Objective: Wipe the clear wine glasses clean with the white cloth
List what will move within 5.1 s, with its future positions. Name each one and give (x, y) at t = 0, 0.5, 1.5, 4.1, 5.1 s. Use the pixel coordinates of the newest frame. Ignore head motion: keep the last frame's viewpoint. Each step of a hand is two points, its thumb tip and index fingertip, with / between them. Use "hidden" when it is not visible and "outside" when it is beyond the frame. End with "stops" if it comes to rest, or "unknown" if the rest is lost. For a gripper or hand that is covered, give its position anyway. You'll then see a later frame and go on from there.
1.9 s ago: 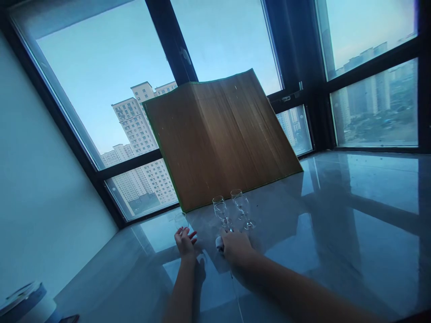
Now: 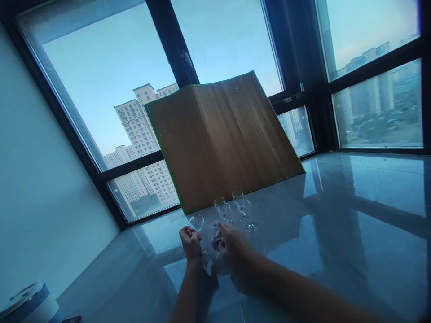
white cloth: (218, 240) (220, 229) (214, 234) hidden (216, 234)
clear wine glass: (195, 227) (207, 230) (205, 232) (210, 236) (206, 233)
left hand: (197, 232)/(190, 228) (210, 241)/(206, 228) (208, 241)/(206, 229) (219, 248)/(219, 228) (215, 237)/(215, 229)
right hand: (222, 243)/(214, 225) (225, 231)/(217, 218) (220, 245)/(214, 219) unknown

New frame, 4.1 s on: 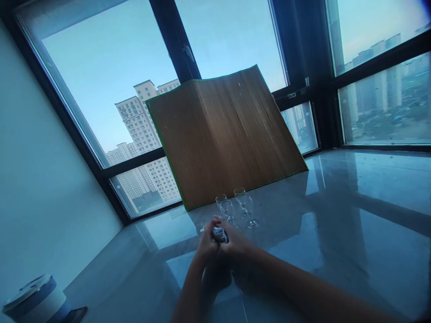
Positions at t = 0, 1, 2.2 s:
white cloth: hidden (218, 229) (268, 196)
clear wine glass: (211, 231) (208, 229) (232, 226)
left hand: (221, 243)/(221, 224) (217, 233)/(217, 225) (247, 238)/(241, 229)

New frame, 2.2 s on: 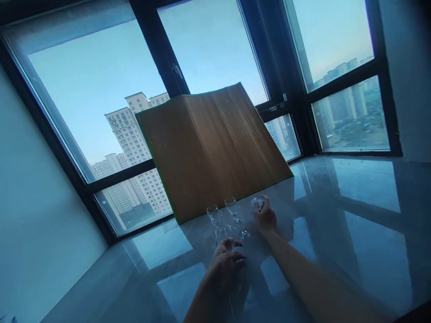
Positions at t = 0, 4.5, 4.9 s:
right hand: (258, 204)/(261, 197) (253, 208)/(255, 205) unknown

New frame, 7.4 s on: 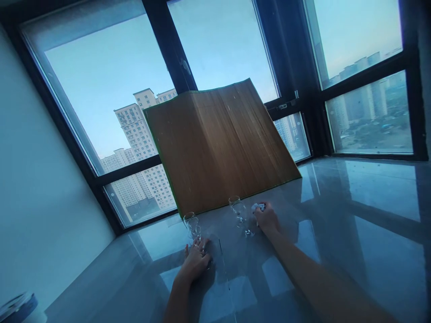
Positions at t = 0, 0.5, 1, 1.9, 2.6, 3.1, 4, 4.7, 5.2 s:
white cloth: (259, 208) (254, 209) (244, 215) (235, 224) hidden hidden hidden (223, 235) (223, 235)
clear wine glass: (195, 236) (190, 239) (189, 239) (189, 242) (190, 243) (191, 244) (191, 243) (194, 242) (195, 242)
clear wine glass: (240, 216) (240, 216) (238, 215) (228, 221) (217, 228) (217, 228) (206, 230) stops
left hand: (207, 256)/(209, 241) (204, 257)/(204, 243) (201, 262)/(201, 248) stops
right hand: (258, 207)/(260, 204) (256, 208)/(255, 206) (245, 220)/(240, 221) (238, 230)/(233, 229) (225, 234)/(224, 236) (224, 235)/(224, 237) (214, 240)/(212, 237) (227, 234)/(220, 224) (227, 234)/(220, 222)

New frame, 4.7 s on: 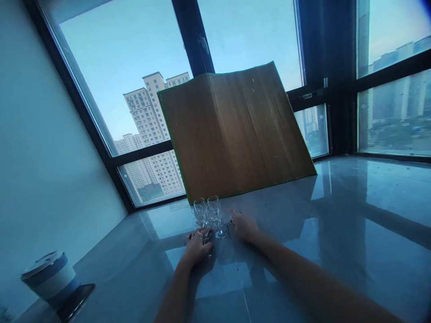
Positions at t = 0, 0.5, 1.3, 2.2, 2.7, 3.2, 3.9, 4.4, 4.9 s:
white cloth: (232, 222) (232, 222) (232, 221) (231, 221) (232, 222) (233, 221) (243, 216) (241, 214) (237, 213)
clear wine glass: (203, 225) (204, 225) (204, 225) (203, 225) (203, 226) (203, 225) (204, 227) (202, 229) (194, 220)
left hand: (210, 244)/(211, 230) (210, 243)/(211, 230) (210, 243)/(211, 230) (211, 240)/(212, 230) (211, 240)/(211, 230) (212, 240)/(212, 230) (210, 240)/(207, 238) (209, 241)/(207, 246) (199, 228)/(199, 238)
right hand: (235, 221)/(229, 211) (235, 221)/(229, 209) (235, 221)/(229, 207) (235, 221)/(228, 209) (234, 222)/(229, 209) (233, 222)/(230, 209) (245, 216)/(241, 201) (240, 217)/(240, 204) (245, 215)/(238, 200)

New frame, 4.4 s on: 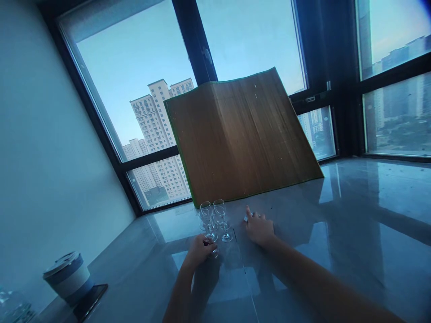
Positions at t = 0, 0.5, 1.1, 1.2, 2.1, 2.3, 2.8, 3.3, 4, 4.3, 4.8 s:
white cloth: (247, 218) (243, 217) (217, 226) (218, 227) (222, 225) (225, 222) (223, 229) (220, 225) (226, 222) (237, 209) (224, 225)
clear wine glass: (208, 232) (201, 223) (214, 230) (215, 230) (219, 227) (219, 225) (219, 230) (216, 229) (218, 228) (208, 223) (190, 215)
left hand: (215, 245)/(213, 249) (206, 231)/(206, 241) (214, 237)/(217, 244) (215, 238)/(217, 246) (212, 232)/(218, 232) (212, 232)/(217, 232) (212, 234)/(215, 238) (208, 235)/(213, 234) (212, 238)/(216, 239) (213, 233)/(214, 231) (198, 225)/(199, 223)
right hand: (246, 220)/(246, 208) (251, 219)/(244, 203) (229, 228)/(219, 219) (228, 229)/(218, 220) (228, 229)/(222, 208) (233, 223)/(230, 204) (228, 225)/(225, 205) (224, 242)/(218, 207) (229, 216)/(228, 205) (236, 203)/(241, 197) (223, 227)/(224, 213)

